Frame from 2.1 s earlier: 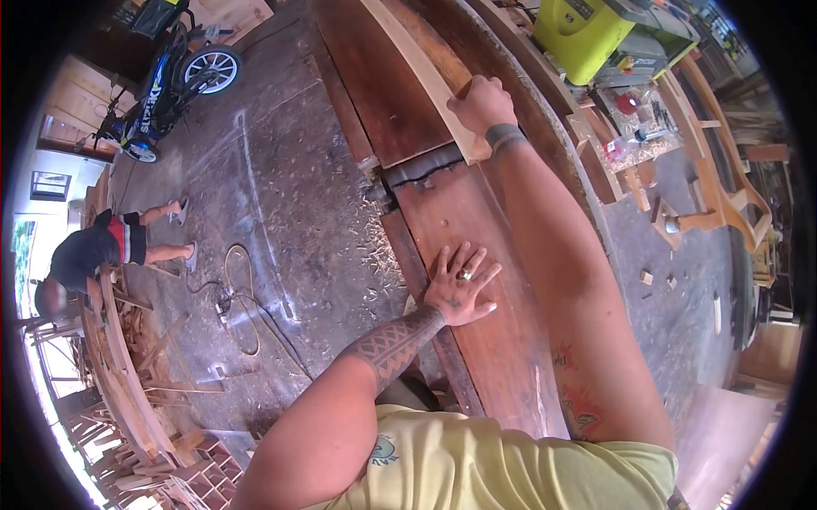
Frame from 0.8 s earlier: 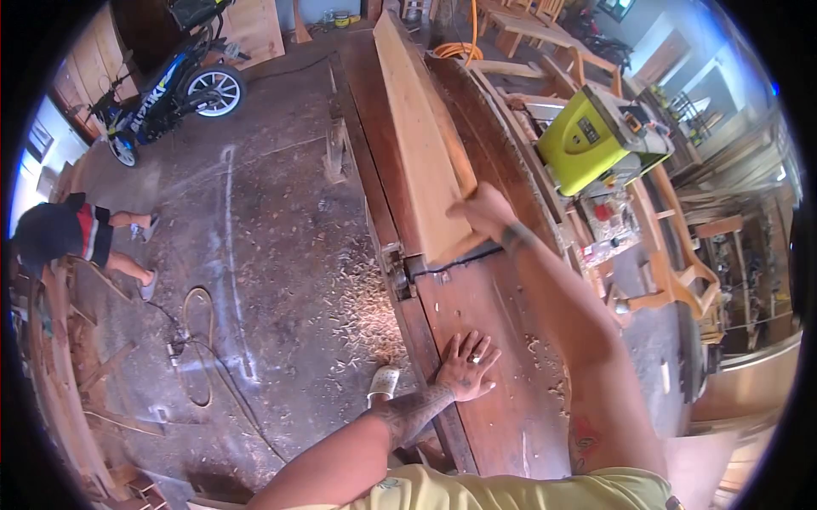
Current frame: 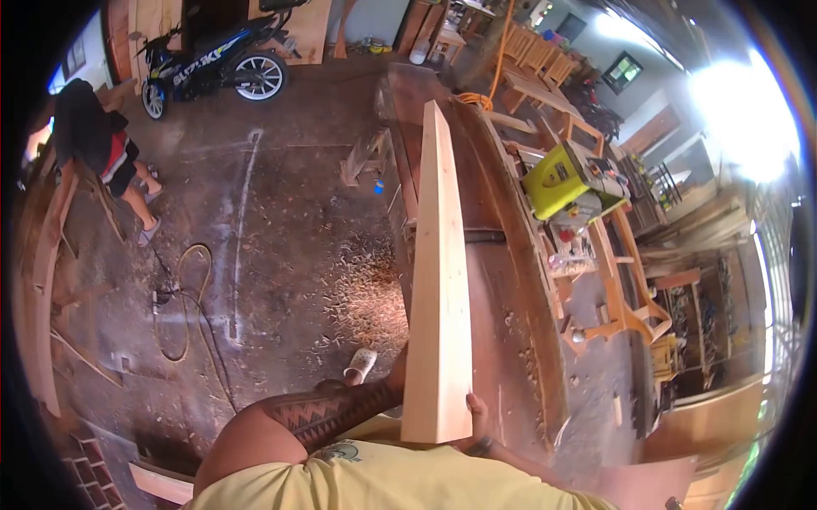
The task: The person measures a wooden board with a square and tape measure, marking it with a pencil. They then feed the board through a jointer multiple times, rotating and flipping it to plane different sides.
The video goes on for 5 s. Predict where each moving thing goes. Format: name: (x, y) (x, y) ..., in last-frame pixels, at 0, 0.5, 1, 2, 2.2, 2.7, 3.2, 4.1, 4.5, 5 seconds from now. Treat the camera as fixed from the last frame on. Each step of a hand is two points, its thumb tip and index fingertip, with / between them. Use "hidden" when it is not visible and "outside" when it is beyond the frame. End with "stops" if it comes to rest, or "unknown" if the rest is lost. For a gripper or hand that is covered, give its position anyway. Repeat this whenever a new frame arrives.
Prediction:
long pale wooden board: (440, 261) (451, 287) (442, 280) (445, 280) (446, 287) (457, 281) (461, 280) (470, 279) (424, 267) (431, 279)
metal try square with yellow handle: hidden hidden hidden (523, 295) (445, 264) (461, 230) (464, 226) (464, 222) (519, 290) hidden
left hand: (429, 350)/(437, 341) (416, 381)/(440, 391) (391, 368)/(416, 386) (394, 354)/(427, 374) (396, 348)/(432, 368) (406, 332)/(446, 351) (414, 329)/(452, 345) (428, 326)/(461, 340) (392, 325)/(417, 332) (393, 334)/(412, 345)
right hand: (470, 395)/(439, 386) (433, 420)/(411, 416) (463, 487)/(475, 478) (543, 338)/(550, 325) (483, 278)/(485, 270) (495, 247)/(495, 237) (499, 245)/(499, 236) (500, 239)/(500, 231) (525, 314)/(530, 307) outside

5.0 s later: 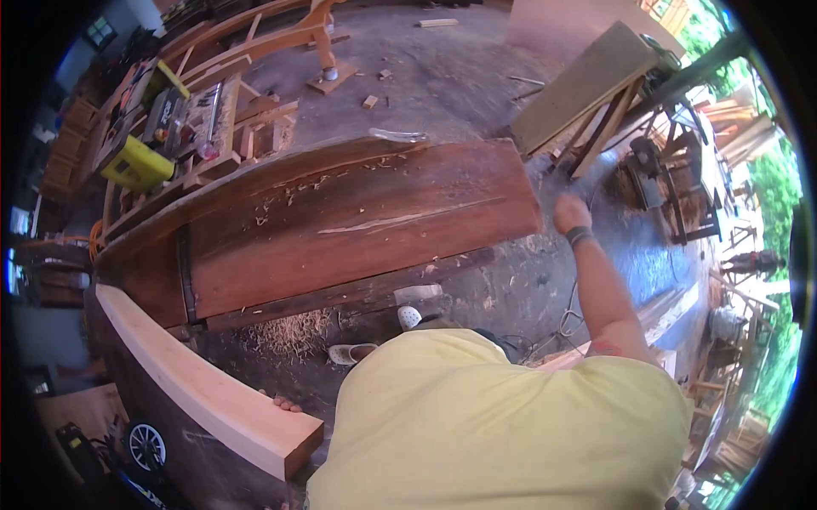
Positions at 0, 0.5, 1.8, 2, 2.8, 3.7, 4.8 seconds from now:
long pale wooden board: (192, 382) (200, 377) (201, 384) (201, 384) (200, 416) (198, 400) (350, 313)
left hand: (245, 403)/(253, 380) (255, 401)/(263, 378) (266, 408)/(268, 386) (267, 407)/(268, 385) (282, 460)/(287, 439) (328, 507)/(335, 501) (264, 413)/(253, 401)
right hand: (560, 206)/(561, 207) (496, 249)/(489, 242) (496, 246)/(491, 243) (470, 255)/(465, 250) (370, 320)/(370, 305) (185, 399)/(187, 417) (379, 294)/(396, 297)

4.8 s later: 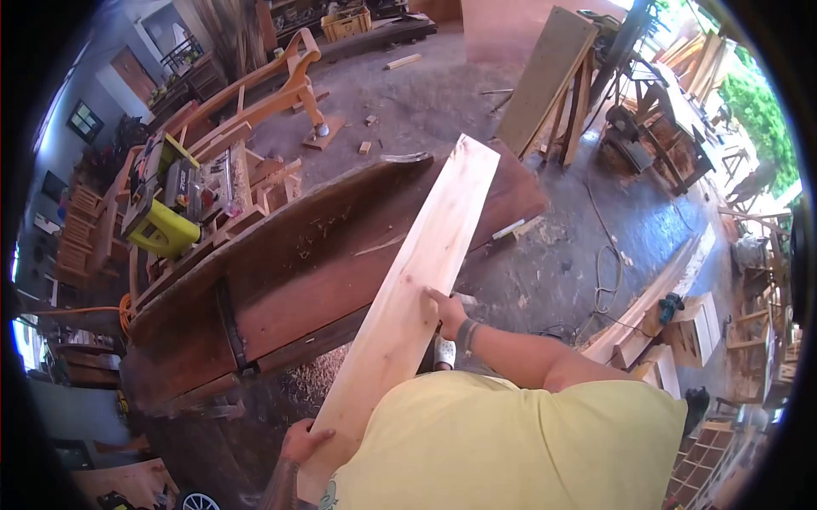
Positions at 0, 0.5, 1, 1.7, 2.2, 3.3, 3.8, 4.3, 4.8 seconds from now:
long pale wooden board: (402, 312) (416, 265) (404, 273) (376, 242) (356, 226) (363, 224) (374, 241) (383, 245) (390, 220)
yellow and black tape measure: hidden hidden hidden (126, 200) (127, 201) (147, 220) (311, 348) (344, 370) (334, 345)
yellow pencil: hidden hidden hidden hidden hidden hidden hidden (380, 281) (415, 189)
left hand: (333, 429)/(320, 422) (360, 357)/(350, 369) (329, 399)/(324, 399) (307, 343)/(308, 344) (151, 193)/(141, 191) (139, 228)/(144, 211) (320, 342)/(334, 334) (365, 364)/(370, 363) (336, 334)/(342, 337)
right hand: (425, 288)/(439, 294) (422, 304)/(441, 324) (411, 293)/(420, 313) (355, 294)/(357, 273) (329, 291)/(335, 268) (323, 283)/(332, 255) (261, 490)/(252, 475) (394, 300)/(388, 304) (413, 213)/(411, 200)

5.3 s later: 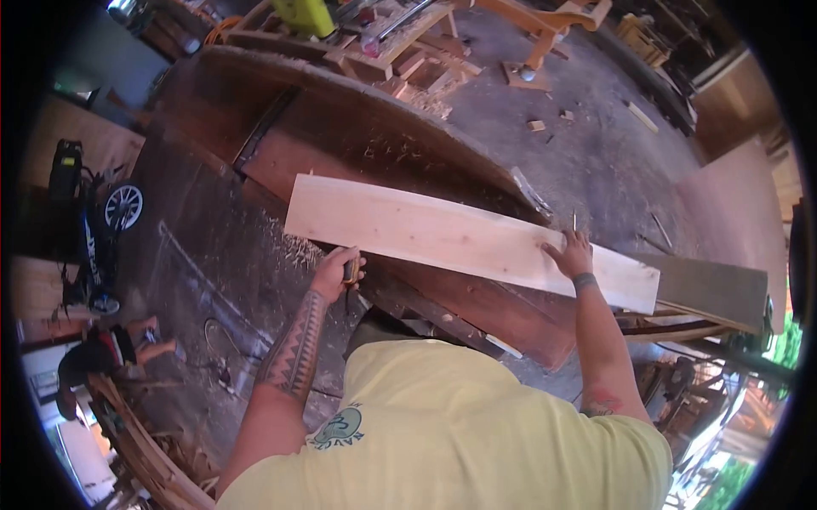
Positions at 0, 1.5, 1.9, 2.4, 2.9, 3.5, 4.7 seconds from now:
yellow and black tape measure: (350, 269) (320, 240) (312, 247) (316, 251) (314, 254) (315, 251) (317, 263)
yellow pencil: (574, 224) (381, 136) (380, 138) (361, 174) (377, 191) (375, 199) (474, 242)
left hand: (355, 248)/(357, 254) (348, 257)/(340, 225) (346, 266)/(337, 233) (348, 268)/(338, 233) (348, 270)/(339, 235) (350, 270)/(340, 234) (354, 285)/(348, 247)
right hand: (545, 248)/(565, 232) (378, 157)/(386, 158) (364, 145)/(367, 143) (341, 185)/(345, 190) (359, 210)/(361, 205) (358, 215)/(363, 207) (450, 262)/(453, 259)

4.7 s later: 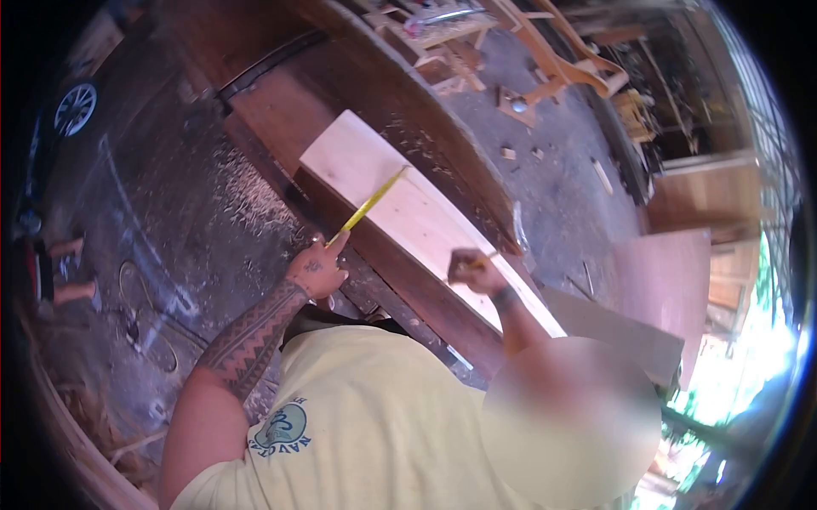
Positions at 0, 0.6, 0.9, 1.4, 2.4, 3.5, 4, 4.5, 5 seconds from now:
yellow and black tape measure: (327, 250) (480, 385) (527, 393) (543, 395) (545, 410) stops
yellow pencil: (477, 264) (538, 382) (535, 407) (568, 401) (585, 368) (580, 380) (575, 382) stops
left hand: (343, 276)/(342, 232) (488, 399)/(493, 362) (534, 408)/(532, 379) (547, 406)/(549, 381) (550, 416)/(550, 395) stops
right hand: (450, 277)/(453, 275) (523, 377)/(525, 377) (521, 410)/(524, 410) (558, 405)/(562, 404) (574, 377)/(573, 374) (571, 388)/(571, 386) stops

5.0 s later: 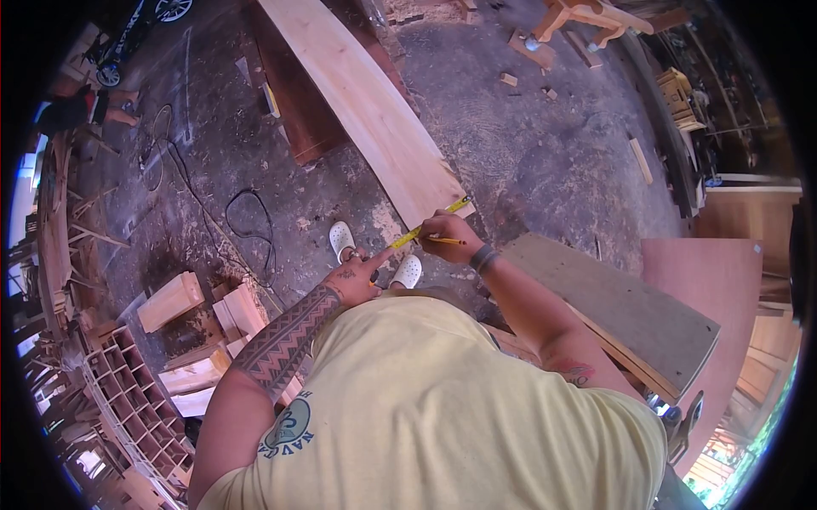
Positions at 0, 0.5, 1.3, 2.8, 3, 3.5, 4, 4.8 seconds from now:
yellow and black tape measure: (371, 272) (372, 274) (370, 272) (216, 67) (230, 34) (234, 21) stops
yellow pencil: (443, 240) (442, 242) (470, 212) (258, 70) (256, 48) (270, 14) outside outside
left hand: (376, 292)/(389, 246) (377, 293)/(389, 246) (376, 291)/(388, 246) (221, 73)/(229, 52) (236, 37)/(243, 20) (237, 25)/(247, 11) stops
right hand: (424, 244)/(422, 239) (423, 245)/(422, 241) (436, 220)/(437, 220) (239, 80)/(241, 77) (240, 56)/(241, 52) (256, 20)/(257, 19) (262, 1)/outside (264, 3)/(265, 1)

